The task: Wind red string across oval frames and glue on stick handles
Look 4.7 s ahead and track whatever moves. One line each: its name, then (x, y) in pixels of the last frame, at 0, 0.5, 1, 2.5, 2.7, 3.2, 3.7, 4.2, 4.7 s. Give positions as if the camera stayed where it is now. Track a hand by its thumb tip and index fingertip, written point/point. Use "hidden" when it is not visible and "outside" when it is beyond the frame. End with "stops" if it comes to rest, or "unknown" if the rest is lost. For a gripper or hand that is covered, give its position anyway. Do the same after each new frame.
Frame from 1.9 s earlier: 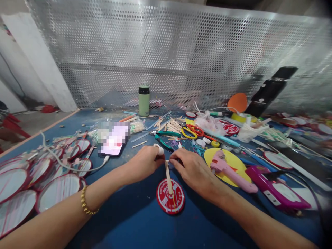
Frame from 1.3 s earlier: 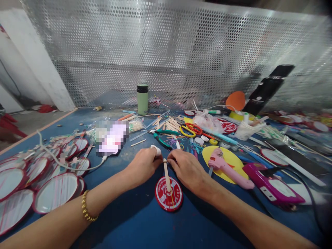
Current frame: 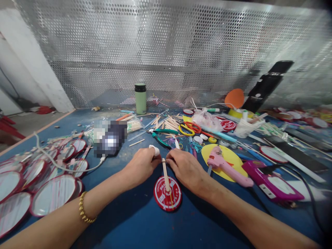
left hand: (158, 160)/(159, 164) (158, 160)/(159, 164) (157, 160)/(159, 164) (158, 161)/(159, 163) (158, 161)/(159, 164) (158, 161)/(159, 164) (158, 161)/(159, 164) (159, 161)/(160, 163) (148, 157)/(157, 155)

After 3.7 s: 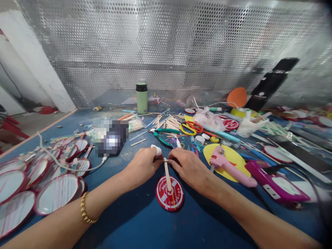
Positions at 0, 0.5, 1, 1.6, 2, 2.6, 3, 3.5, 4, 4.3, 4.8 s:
left hand: (159, 160)/(161, 164) (161, 161)/(161, 163) (149, 157)/(159, 155) (154, 156)/(158, 154) (154, 154)/(157, 152) (157, 160)/(160, 160) (154, 161)/(159, 157) (150, 161)/(160, 152) (147, 163)/(159, 152) (146, 162)/(157, 159) (145, 161)/(157, 157)
right hand: (170, 160)/(170, 163) (169, 160)/(170, 163) (174, 154)/(171, 157) (176, 153)/(173, 155) (178, 150)/(176, 152) (175, 157)/(173, 160) (174, 161)/(172, 164) (177, 156)/(174, 159) (177, 156)/(173, 160) (177, 154)/(176, 158) (179, 155)/(179, 158)

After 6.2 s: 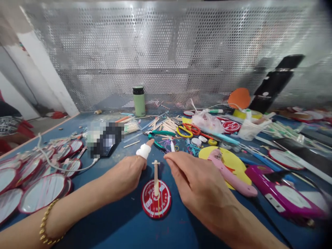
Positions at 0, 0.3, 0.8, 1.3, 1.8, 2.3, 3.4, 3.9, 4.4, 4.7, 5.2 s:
left hand: (136, 167)/(144, 168) (135, 170)/(149, 164) (137, 164)/(145, 165) (140, 165)/(148, 158) (140, 163)/(147, 159) (142, 162)/(147, 163) (141, 163)/(151, 152) (140, 163)/(151, 153) (140, 163)/(151, 151) stops
right hand: (172, 163)/(164, 161) (175, 166)/(164, 162) (169, 153)/(166, 158) (167, 156)/(164, 157) (165, 161)/(164, 162) (164, 163)/(162, 163) (165, 164)/(163, 164) stops

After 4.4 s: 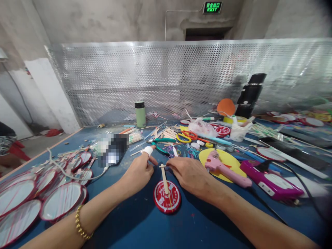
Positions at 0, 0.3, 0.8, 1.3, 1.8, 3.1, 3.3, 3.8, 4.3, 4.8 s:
red oval frame with stick handle: (167, 196) (167, 196) (167, 196) (167, 196) (168, 195) (159, 187) (155, 186) (154, 184) (158, 186) (144, 186)
small wooden crosspiece: (162, 166) (162, 166) (162, 166) (162, 166) (165, 166) (159, 156) (154, 155) (152, 151) (156, 152) (160, 148)
left hand: (149, 168)/(157, 157) (149, 168)/(156, 154) (149, 168)/(157, 155) (150, 167)/(158, 154) (170, 197)/(163, 158) (161, 194)/(147, 158) (159, 191)/(140, 156) (159, 188)/(136, 155) (162, 191)/(134, 156) (133, 180)/(147, 164)
right hand: (172, 166)/(168, 169) (173, 166)/(168, 169) (173, 166)/(168, 169) (173, 166)/(168, 169) (173, 157)/(170, 156) (174, 157)/(171, 153) (172, 160)/(168, 163) (174, 211)/(168, 203) (203, 141)/(214, 161) (169, 174)/(155, 171)

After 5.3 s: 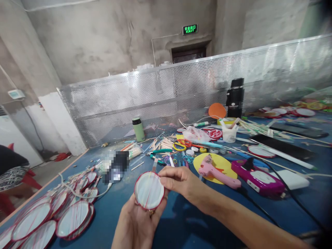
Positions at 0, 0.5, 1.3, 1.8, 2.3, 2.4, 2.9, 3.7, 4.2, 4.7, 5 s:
red oval frame with stick handle: (149, 191) (155, 195) (159, 187) (158, 189) (158, 189) (158, 189) (157, 187) (152, 182) (150, 175) (150, 172) (137, 171)
small wooden crosspiece: (156, 159) (150, 164) (152, 161) (151, 164) (152, 163) (151, 163) (151, 162) (149, 158) (148, 154) hidden hidden
left hand: (140, 188)/(149, 177) (145, 184)/(147, 181) (154, 179)/(155, 183) (153, 180)/(155, 185) (152, 179)/(154, 181) (153, 179)/(155, 181) (153, 179)/(152, 190) (149, 175)/(149, 183) (146, 172)/(147, 170) (144, 174)/(147, 172) (131, 171)/(133, 172)
right hand: (157, 179)/(155, 186) (157, 180)/(158, 191) (161, 173)/(164, 185) (161, 176)/(161, 186) (161, 176)/(159, 184) (161, 176)/(159, 184) (162, 175)/(158, 183) (166, 171)/(161, 171) (160, 189)/(154, 194) stops

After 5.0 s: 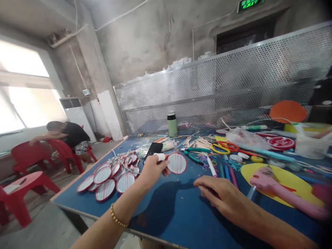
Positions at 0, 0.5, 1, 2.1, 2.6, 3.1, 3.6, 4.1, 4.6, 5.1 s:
red oval frame with stick handle: (176, 163) (120, 157) (121, 155) (104, 171) (103, 173) (105, 172) hidden hidden hidden hidden
red oval frame without handle: (280, 143) (280, 143) (280, 143) (280, 143) (280, 143) (280, 143) (280, 143) (249, 139) (223, 135) (199, 132)
left hand: (170, 162)/(171, 164) (119, 157)/(117, 158) (118, 153)/(117, 151) (101, 170)/(99, 170) (103, 166)/(100, 167) (140, 161)/(138, 158) (189, 159)/(186, 167) (192, 168)/(193, 173) (193, 174)/(198, 177) (191, 163)/(191, 164)
right hand: (199, 187)/(194, 190) (197, 189)/(194, 196) (196, 189)/(196, 198) (194, 190)/(194, 198) (197, 194)/(199, 203) (199, 197)/(201, 206) (252, 122)/(255, 125) (257, 141)/(261, 136) unknown

